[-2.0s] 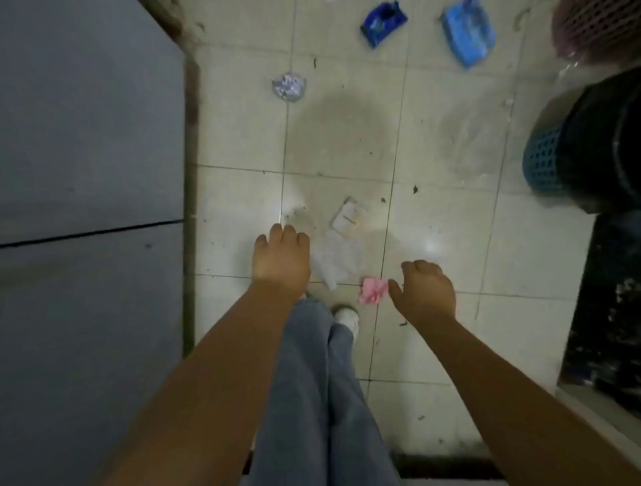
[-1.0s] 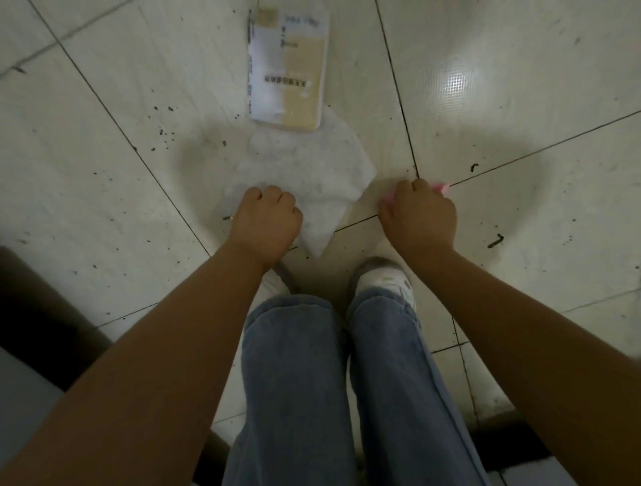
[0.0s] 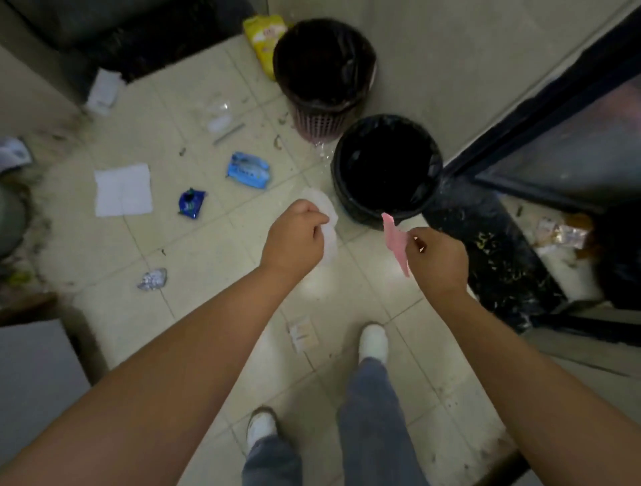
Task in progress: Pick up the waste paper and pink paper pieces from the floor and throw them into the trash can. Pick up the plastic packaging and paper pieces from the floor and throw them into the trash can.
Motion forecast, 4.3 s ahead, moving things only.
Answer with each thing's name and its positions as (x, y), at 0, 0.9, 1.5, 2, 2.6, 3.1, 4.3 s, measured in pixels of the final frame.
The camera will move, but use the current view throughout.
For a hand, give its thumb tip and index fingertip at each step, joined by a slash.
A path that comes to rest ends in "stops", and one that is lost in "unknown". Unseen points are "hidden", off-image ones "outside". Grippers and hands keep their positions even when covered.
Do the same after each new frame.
thin white waste paper: (322, 215) (334, 186) (365, 190) stops
pink paper piece: (397, 243) (385, 194) stops
white and yellow paper packet: (303, 335) (303, 335) (303, 335) (303, 335) (303, 335) (298, 336) (333, 223)
clear plastic film: (299, 218) (299, 218) (299, 218) (299, 218) (299, 218) (299, 218) (310, 161)
left hand: (312, 224)/(323, 214) (368, 179)/(368, 162) (370, 171)/(364, 149) (284, 206)/(278, 172) (256, 278)/(265, 251) (271, 290)/(274, 270) (266, 153)/(282, 157)
right hand: (409, 226)/(411, 244) (416, 180)/(411, 179) (408, 175)/(414, 156) (342, 211)/(357, 190) (288, 325)/(300, 325) (306, 330)/(308, 329) (352, 213)/(351, 218)

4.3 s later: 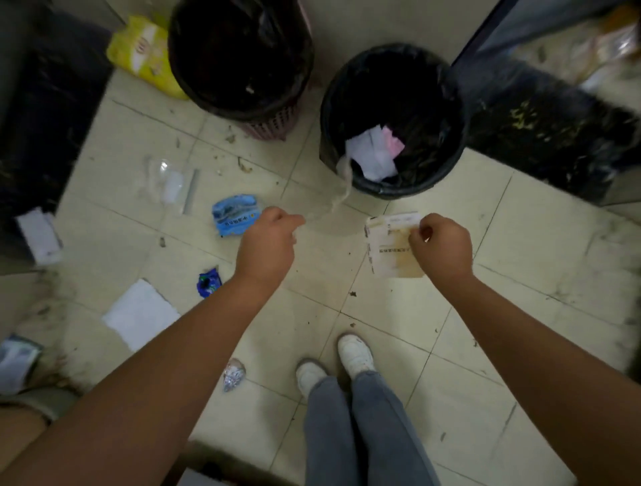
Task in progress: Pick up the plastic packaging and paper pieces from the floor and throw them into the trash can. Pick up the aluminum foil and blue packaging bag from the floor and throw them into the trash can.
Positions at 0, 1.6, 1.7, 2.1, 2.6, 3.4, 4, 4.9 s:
white and yellow paper packet: (396, 246) (372, 148) (373, 143) hidden hidden hidden hidden (389, 92)
clear plastic film: (329, 198) hidden (360, 126) hidden hidden hidden hidden hidden
crumpled aluminum foil: (233, 375) (233, 375) (233, 375) (233, 375) (233, 375) (238, 369) (192, 360) (378, 119)
dark blue wrapper: (209, 283) (209, 283) (209, 283) (209, 283) (209, 283) (217, 292) (219, 312) (431, 111)
right hand: (419, 228)/(419, 232) (382, 144)/(379, 136) (384, 138)/(381, 128) (288, 162)/(288, 141) (139, 377)/(137, 337) (213, 292)/(202, 281) (222, 311)/(226, 302) (446, 108)/(462, 111)

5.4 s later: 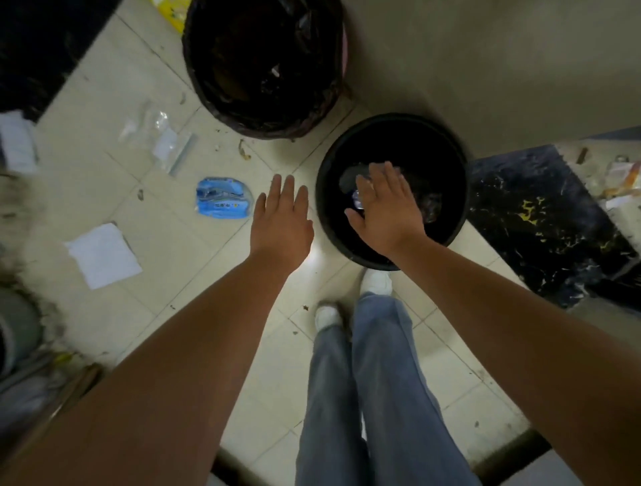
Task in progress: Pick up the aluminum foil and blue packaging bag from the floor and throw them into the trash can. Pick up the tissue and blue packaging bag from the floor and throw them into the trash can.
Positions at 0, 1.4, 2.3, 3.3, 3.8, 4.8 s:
square white tissue: (103, 256) (112, 251) (146, 214) (158, 218) (365, 217) (331, 153)
light blue packaging bag: (222, 198) (222, 198) (222, 198) (232, 205) (423, 250) (406, 189)
left hand: (306, 213)/(297, 174) (129, 278)/(113, 272) (151, 236)/(145, 219) (116, 202)/(135, 210) (346, 180)/(352, 181) (266, 177)/(263, 135)
right hand: (348, 204)/(360, 167) (122, 248)/(128, 235) (200, 222)/(204, 191) (214, 228)/(223, 229) (425, 260)/(427, 262) (286, 177)/(316, 153)

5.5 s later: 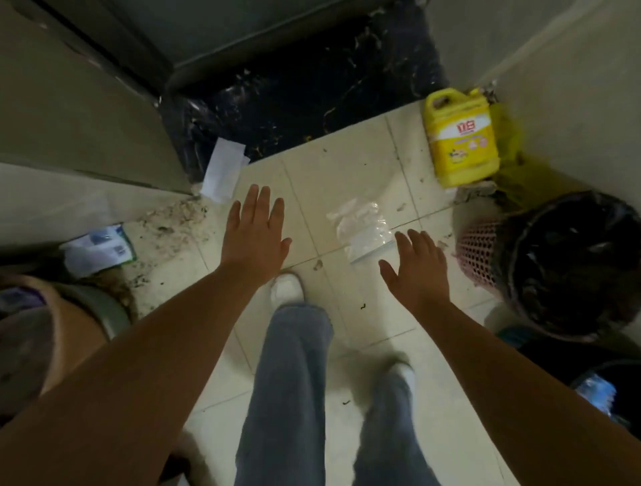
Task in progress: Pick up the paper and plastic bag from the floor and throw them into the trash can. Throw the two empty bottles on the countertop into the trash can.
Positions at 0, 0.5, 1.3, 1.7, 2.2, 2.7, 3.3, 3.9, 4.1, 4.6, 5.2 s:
folded white paper: (223, 170) (223, 170) (227, 164) (264, 174) (462, 201) outside (627, 421) hidden hidden hidden hidden
clear zip bag: (362, 228) (362, 228) (366, 227) (359, 222) (448, 266) outside (622, 467) hidden hidden hidden hidden
left hand: (290, 232)/(276, 188) (243, 219)/(229, 194) (231, 190)/(221, 179) (242, 190)/(238, 192) (439, 198)/(438, 196) outside (623, 446)/(627, 436) outside unknown
right hand: (381, 260)/(399, 231) (319, 229)/(336, 219) (329, 212)/(344, 219) (337, 220)/(336, 227) (514, 276)/(509, 255) outside outside/(606, 476) outside unknown

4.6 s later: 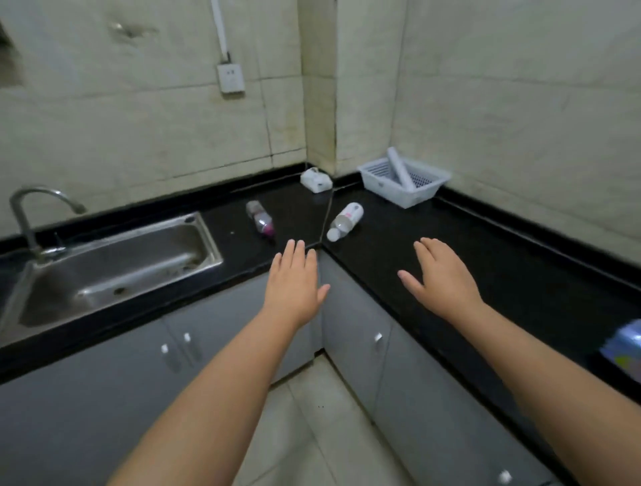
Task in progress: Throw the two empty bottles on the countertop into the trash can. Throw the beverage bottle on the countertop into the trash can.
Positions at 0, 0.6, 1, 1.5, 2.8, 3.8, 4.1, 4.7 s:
left hand: (328, 279)/(310, 241) (299, 217)/(301, 196) (254, 231)/(268, 223) (268, 223)/(279, 220) unknown
right hand: (399, 271)/(416, 240) (355, 219)/(369, 206) (314, 236)/(324, 232) (325, 235)/(332, 230) unknown

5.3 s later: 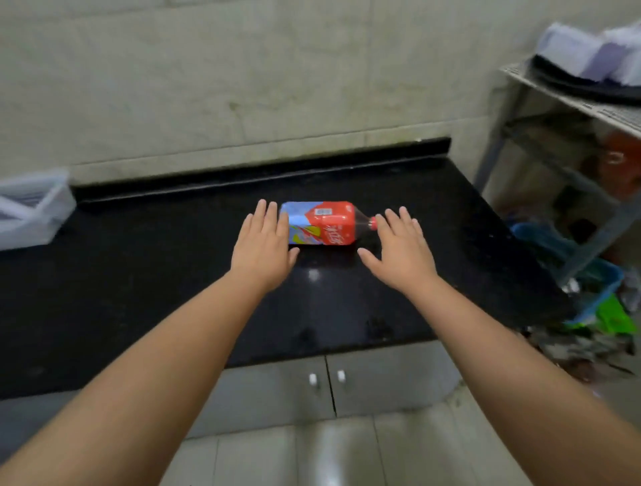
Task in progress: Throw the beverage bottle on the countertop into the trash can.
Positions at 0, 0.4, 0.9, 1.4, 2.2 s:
red and blue beverage bottle: (324, 223) (323, 218) (390, 175) hidden hidden
left hand: (297, 243)/(280, 204) (267, 196)/(252, 169) (372, 168)/(372, 137) unknown
right hand: (360, 246)/(379, 209) (363, 236)/(362, 204) (413, 185)/(430, 176) unknown

